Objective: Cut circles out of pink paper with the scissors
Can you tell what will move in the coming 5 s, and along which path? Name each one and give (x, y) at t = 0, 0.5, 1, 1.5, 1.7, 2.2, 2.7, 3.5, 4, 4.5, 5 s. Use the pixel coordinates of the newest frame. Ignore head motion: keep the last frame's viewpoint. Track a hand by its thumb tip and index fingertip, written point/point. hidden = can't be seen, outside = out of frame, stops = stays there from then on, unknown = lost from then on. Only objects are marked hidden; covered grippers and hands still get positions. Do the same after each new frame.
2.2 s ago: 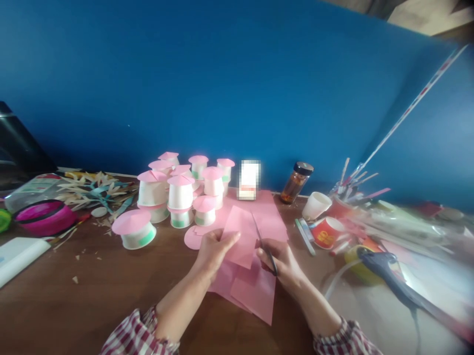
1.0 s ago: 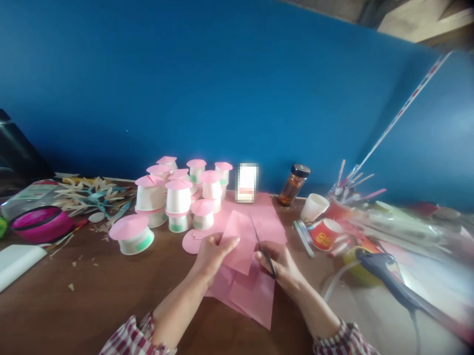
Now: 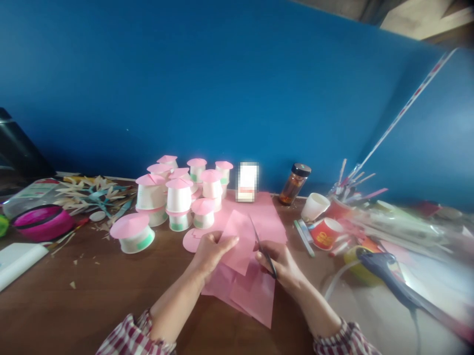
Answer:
left hand: (241, 236)/(234, 246) (240, 236)/(232, 246) (239, 237)/(232, 245) (239, 237)/(224, 247) (239, 237)/(223, 247) (240, 237)/(226, 248) (239, 238)/(225, 247) (239, 239)/(232, 246) stops

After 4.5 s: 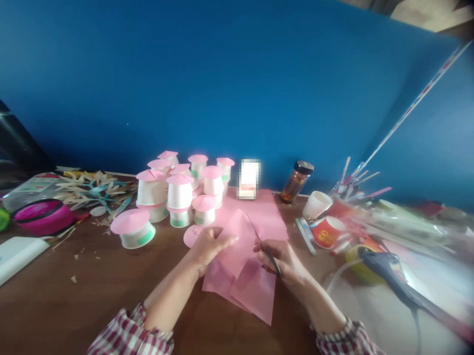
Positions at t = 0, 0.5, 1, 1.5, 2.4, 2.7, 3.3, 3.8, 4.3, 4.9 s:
right hand: (257, 254)/(255, 253) (257, 254)/(255, 255) (257, 254)/(256, 254) (257, 256)/(255, 255) (256, 257)/(261, 261) (257, 257)/(258, 259) stops

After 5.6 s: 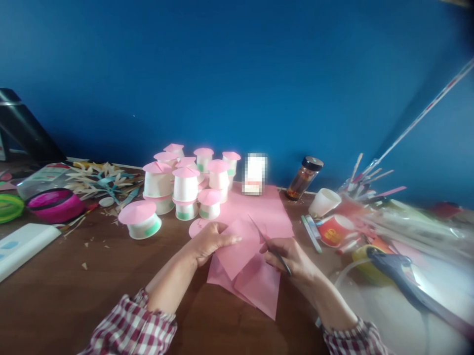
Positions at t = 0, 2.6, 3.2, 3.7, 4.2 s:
small pink paper piece: (239, 246) (241, 223) stops
left hand: (241, 238)/(238, 242) (255, 226)/(253, 231) stops
right hand: (264, 254)/(262, 257) (257, 243)/(256, 247) (257, 242)/(256, 244) (257, 241)/(256, 242) (258, 240)/(259, 247)

